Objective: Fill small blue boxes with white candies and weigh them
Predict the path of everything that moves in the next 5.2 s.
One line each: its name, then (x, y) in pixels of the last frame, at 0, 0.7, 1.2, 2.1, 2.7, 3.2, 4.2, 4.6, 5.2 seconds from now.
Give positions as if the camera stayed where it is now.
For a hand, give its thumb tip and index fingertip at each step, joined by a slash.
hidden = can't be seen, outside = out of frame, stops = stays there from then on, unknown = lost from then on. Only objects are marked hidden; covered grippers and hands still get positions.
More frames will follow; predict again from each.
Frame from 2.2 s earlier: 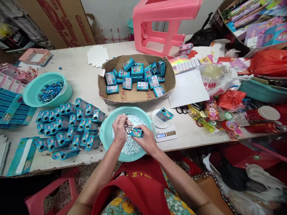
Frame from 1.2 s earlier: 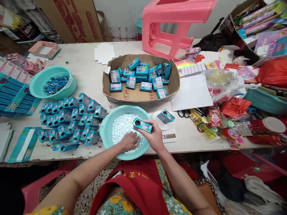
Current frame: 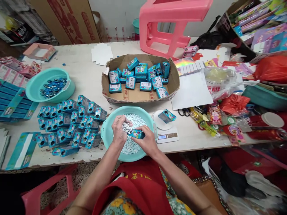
small blue candy box: (137, 134) (135, 131) (136, 131) (190, 129) stops
small blue candy box: (167, 116) (167, 116) (167, 116) (167, 116) (138, 126) (140, 124) (168, 116) stops
small blue candy box: (157, 82) (157, 82) (157, 82) (157, 82) (157, 82) (157, 82) (159, 78) (147, 120) (145, 124)
left hand: (124, 116)/(125, 120) (127, 113)/(127, 120) (136, 112)/(134, 117) unknown
right hand: (133, 137)/(135, 130) (133, 134)/(134, 128) (137, 134)/(139, 128) (180, 121)/(192, 116) (137, 129)/(139, 122) (142, 128)/(145, 121) (185, 122)/(188, 115) (160, 115)/(162, 102) (142, 130)/(148, 124)

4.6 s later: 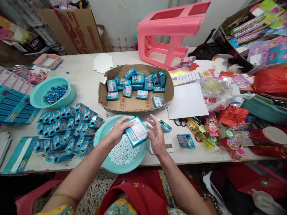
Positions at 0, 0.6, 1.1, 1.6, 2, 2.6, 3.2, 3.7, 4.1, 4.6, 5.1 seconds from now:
small blue candy box: (136, 131) (136, 135) (135, 138) (128, 144) (124, 148) (124, 144) (126, 145) (129, 143) (140, 135) (134, 140) (127, 145)
left hand: (135, 124)/(134, 122) (121, 140)/(119, 135) (132, 154)/(131, 147) (117, 135)/(117, 134) (111, 132)/(112, 133) (111, 133)/(112, 134) (115, 133)/(117, 135) (118, 130)/(120, 131) (140, 153)/(140, 149) (123, 146)/(122, 147) (111, 132)/(114, 134)
right hand: (147, 130)/(151, 116) (132, 141)/(139, 136) (131, 142)/(136, 136) (125, 148)/(127, 142) (119, 152)/(121, 145) (119, 150)/(121, 142) (121, 149)/(123, 141) (127, 147)/(130, 140) (139, 138)/(143, 133) (131, 143)/(135, 138) (122, 149)/(124, 143)

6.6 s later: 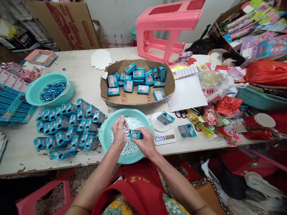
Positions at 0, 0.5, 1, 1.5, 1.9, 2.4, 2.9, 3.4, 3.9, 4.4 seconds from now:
small blue candy box: (135, 135) (137, 133) (141, 134) (181, 143) (163, 135) (141, 139) (138, 141) (141, 141) (192, 143) (195, 148)
left hand: (124, 116)/(126, 122) (120, 113)/(122, 119) (130, 130)/(129, 133) (148, 120)/(148, 122) (130, 140)/(129, 140) (130, 141)/(131, 140) (124, 144)/(133, 141) (123, 140)/(124, 137) (153, 121)/(154, 119) (170, 120)/(170, 114)
right hand: (132, 136)/(134, 130) (136, 137)/(138, 129) (143, 139)/(145, 130) (185, 144)/(188, 139) (165, 138)/(169, 131) (136, 145)/(139, 137) (133, 147)/(136, 139) (143, 147)/(145, 137) (195, 145)/(198, 140) (202, 150)/(203, 145)

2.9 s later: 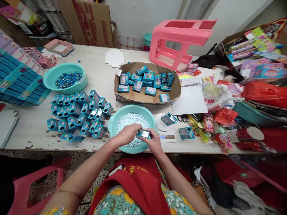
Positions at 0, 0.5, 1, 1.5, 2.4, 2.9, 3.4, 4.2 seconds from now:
small blue candy box: (169, 119) (169, 119) (169, 119) (171, 118) (154, 125) (139, 126) (139, 129) (110, 102)
small blue candy box: (143, 134) (146, 135) (190, 143) (192, 148) (169, 121) stops
left hand: (134, 132)/(142, 132) (131, 132)/(131, 129) (159, 118)/(160, 116) (173, 120)/(173, 115) (156, 129)/(153, 120) (128, 113)/(132, 118) (129, 123)/(130, 119) (112, 107)/(111, 101)
right hand: (141, 136)/(143, 131) (150, 137)/(152, 130) (194, 143)/(196, 139) (199, 148)/(200, 144) (161, 131)/(164, 120) (141, 131)/(143, 125) (140, 132)/(143, 127) (150, 138)/(153, 132)

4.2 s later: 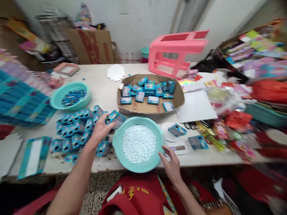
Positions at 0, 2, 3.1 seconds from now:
small blue candy box: (115, 119) hidden (103, 109)
right hand: (159, 154)/(162, 147) (171, 133)/(178, 128) (190, 149)/(189, 146)

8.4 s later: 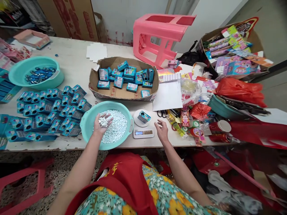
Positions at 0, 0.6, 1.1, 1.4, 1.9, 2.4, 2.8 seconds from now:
small blue candy box: (144, 117) (147, 115) (114, 122) (111, 121) (111, 117) (118, 114) (123, 112)
left hand: (102, 115)/(106, 116) (103, 115)/(103, 119) (98, 103)/(100, 110) (94, 99)/(97, 108) (91, 99)/(95, 108) (103, 107)/(107, 109) (101, 111)/(108, 114)
right hand: (156, 123)/(158, 120) (144, 117)/(147, 113) (111, 126)/(114, 119) (107, 124)/(110, 118) (108, 121)/(112, 116) (115, 117)/(119, 112) (121, 115)/(123, 111)

